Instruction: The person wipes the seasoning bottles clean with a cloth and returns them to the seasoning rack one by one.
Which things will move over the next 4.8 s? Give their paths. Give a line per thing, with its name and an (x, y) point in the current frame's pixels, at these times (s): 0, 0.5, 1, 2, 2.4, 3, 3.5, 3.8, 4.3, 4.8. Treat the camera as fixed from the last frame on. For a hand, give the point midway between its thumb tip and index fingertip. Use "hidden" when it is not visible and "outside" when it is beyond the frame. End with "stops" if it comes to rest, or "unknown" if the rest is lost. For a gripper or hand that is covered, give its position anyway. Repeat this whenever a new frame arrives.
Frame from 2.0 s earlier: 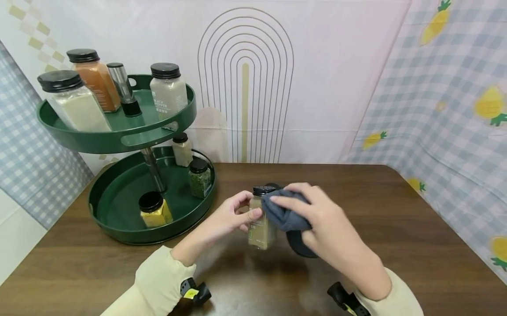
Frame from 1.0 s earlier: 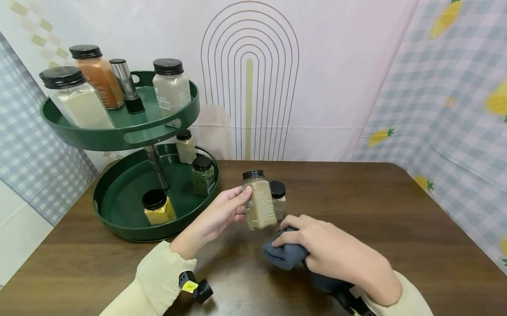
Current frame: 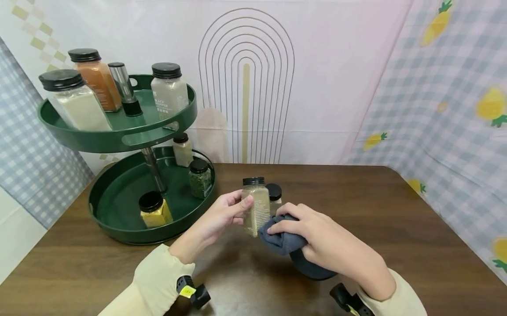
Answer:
black-lidded glass bottle of tan seasoning: (256, 207) (260, 212) (264, 220) (260, 210) (265, 220) (257, 205) (261, 209) (264, 222) (260, 212) (265, 218)
dark blue-gray cloth: (289, 242) (310, 226) (290, 220) (306, 229) (292, 220) (289, 227) (305, 234) (290, 222) (294, 243) (306, 225)
left hand: (258, 196) (261, 200) (267, 207) (257, 197) (264, 199) (257, 192) (261, 195) (267, 206) (260, 198) (264, 204)
right hand: (291, 234) (310, 213) (295, 211) (306, 220) (295, 207) (292, 218) (305, 225) (292, 211) (295, 236) (309, 213)

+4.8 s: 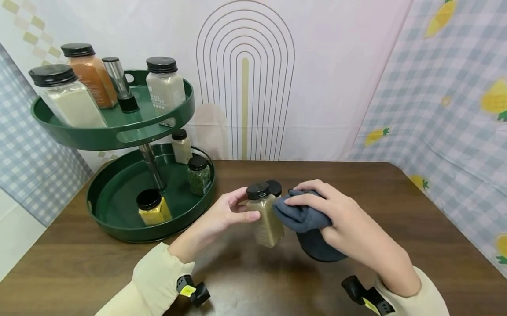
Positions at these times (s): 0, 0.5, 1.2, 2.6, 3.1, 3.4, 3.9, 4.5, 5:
black-lidded glass bottle of tan seasoning: (265, 216) (263, 213) (261, 204) (261, 207) (263, 210) (263, 222) (258, 210) (255, 200) (264, 215)
dark blue-gray cloth: (306, 223) (297, 226) (306, 246) (307, 242) (315, 219) (285, 217) (286, 227) (306, 244) (293, 217)
left hand: (264, 201) (261, 197) (255, 187) (257, 191) (259, 194) (263, 203) (258, 195) (250, 184) (261, 197)
right hand: (309, 211) (297, 213) (306, 235) (306, 229) (315, 208) (288, 207) (286, 221) (307, 233) (292, 200)

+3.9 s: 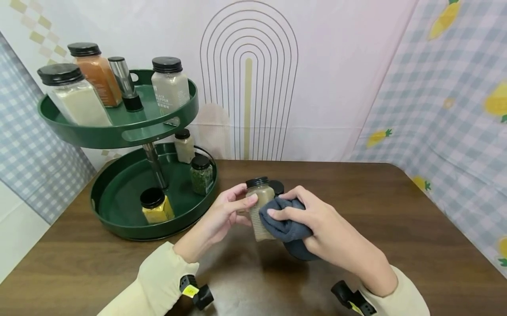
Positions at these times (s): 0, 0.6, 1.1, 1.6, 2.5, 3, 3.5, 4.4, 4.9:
black-lidded glass bottle of tan seasoning: (261, 210) (258, 200) (267, 214) (261, 202) (269, 214) (261, 198) (270, 220) (263, 205) (271, 217)
dark blue-gray cloth: (288, 226) (309, 243) (296, 216) (301, 234) (301, 222) (308, 234) (295, 217) (313, 225) (293, 216)
left hand: (261, 195) (253, 183) (264, 197) (257, 188) (264, 195) (252, 183) (267, 198) (256, 187) (266, 198)
right hand: (289, 220) (309, 233) (295, 200) (300, 221) (297, 205) (305, 219) (298, 202) (313, 215) (291, 203)

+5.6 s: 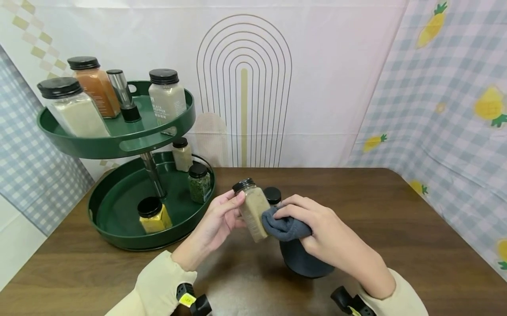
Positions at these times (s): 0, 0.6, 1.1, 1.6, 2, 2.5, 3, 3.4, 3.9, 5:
black-lidded glass bottle of tan seasoning: (253, 211) (251, 202) (261, 209) (257, 216) (259, 216) (263, 220) (257, 216) (258, 210) (256, 213) (262, 216)
dark blue-gray cloth: (293, 235) (306, 223) (299, 218) (297, 219) (308, 224) (324, 219) (298, 224) (307, 223) (299, 218) (311, 220)
left hand: (250, 192) (244, 185) (258, 203) (263, 217) (263, 217) (266, 222) (261, 218) (258, 213) (262, 214) (267, 217)
right hand: (294, 224) (306, 209) (297, 196) (296, 206) (311, 213) (324, 209) (299, 215) (306, 216) (300, 204) (311, 205)

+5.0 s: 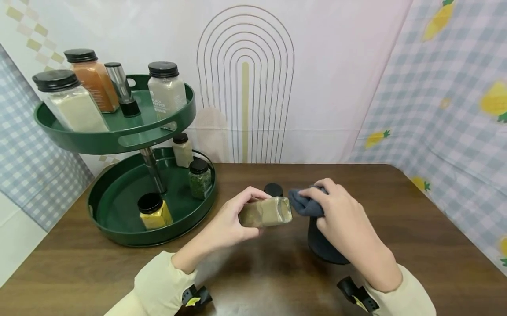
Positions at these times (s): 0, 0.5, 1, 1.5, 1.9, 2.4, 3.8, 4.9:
dark blue-gray cloth: (313, 217) (297, 221) (305, 224) (313, 225) (296, 221) (296, 227) (295, 222) (295, 217)
right hand: (313, 202) (300, 206) (305, 208) (310, 208) (300, 208) (301, 225) (298, 220) (300, 203)

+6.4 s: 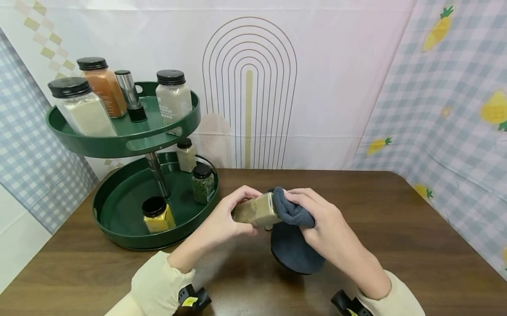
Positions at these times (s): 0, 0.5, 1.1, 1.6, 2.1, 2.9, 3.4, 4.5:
dark blue-gray cloth: (295, 226) (301, 238) (295, 230) (299, 230) (312, 214) (300, 222) (310, 215) (310, 230)
right hand: (294, 205) (294, 219) (299, 218) (301, 227) (310, 207) (298, 217) (311, 203) (306, 213)

